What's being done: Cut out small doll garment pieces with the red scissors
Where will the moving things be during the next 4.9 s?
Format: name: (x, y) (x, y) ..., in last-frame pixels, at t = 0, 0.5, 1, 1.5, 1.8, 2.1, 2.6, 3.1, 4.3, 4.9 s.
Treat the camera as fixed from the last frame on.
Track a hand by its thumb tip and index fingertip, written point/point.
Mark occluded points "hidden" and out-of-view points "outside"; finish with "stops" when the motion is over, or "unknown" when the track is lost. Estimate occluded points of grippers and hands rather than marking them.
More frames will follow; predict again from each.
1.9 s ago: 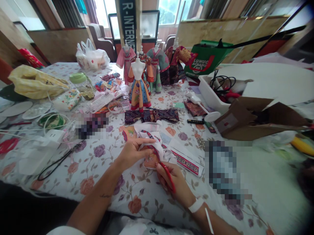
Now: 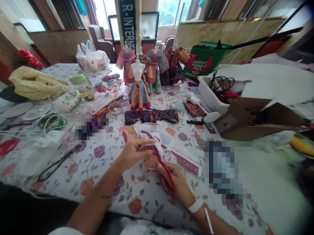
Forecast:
red-handled scissors: (164, 166) (188, 156) (177, 155) (189, 151) (180, 153) (179, 153) (178, 156) (176, 158) (160, 168) (161, 166)
orange and magenta printed fabric piece with white margin: (153, 158) (156, 166) (156, 167) (154, 153) (150, 150) (151, 148) (152, 150) (152, 153) (146, 144) (150, 150)
left hand: (153, 151)/(155, 141) (159, 164)/(164, 152) unknown
right hand: (156, 162)/(162, 178) (170, 154)/(177, 155) (163, 158)/(169, 161) (173, 151)/(180, 155) (167, 155)/(172, 158) (165, 155)/(171, 159) (164, 157)/(170, 160) (163, 158)/(168, 163) (154, 164)/(150, 176) (156, 160)/(152, 172)

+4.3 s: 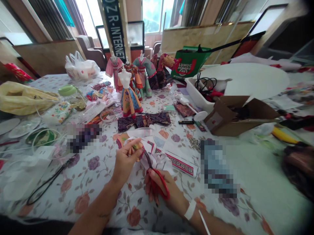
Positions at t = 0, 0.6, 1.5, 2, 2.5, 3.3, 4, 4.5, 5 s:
orange and magenta printed fabric piece with white margin: (139, 151) (144, 156) stops
left hand: (141, 148)/(139, 139) (147, 153)/(143, 143) (148, 154)/(144, 143) (148, 154)/(144, 143) (148, 154)/(144, 143) (148, 154)/(145, 143) (147, 153)/(145, 144) (147, 152)/(139, 138) (148, 153)/(141, 141)
right hand: (148, 170)/(146, 183) (150, 166)/(147, 179) (151, 166)/(151, 182) (152, 166)/(151, 183) (152, 167)/(154, 186) stops

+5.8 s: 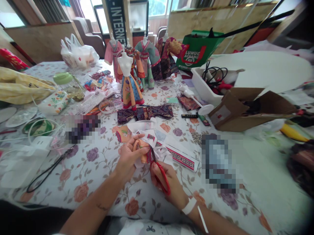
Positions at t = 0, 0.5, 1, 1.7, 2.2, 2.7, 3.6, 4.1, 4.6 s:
left hand: (149, 147)/(143, 135) (150, 147)/(144, 135) (150, 148)/(144, 136) (148, 146)/(142, 136) (149, 147)/(143, 137) (149, 147)/(144, 138) (149, 147)/(144, 137) (150, 147)/(144, 137) (138, 137)/(132, 128)

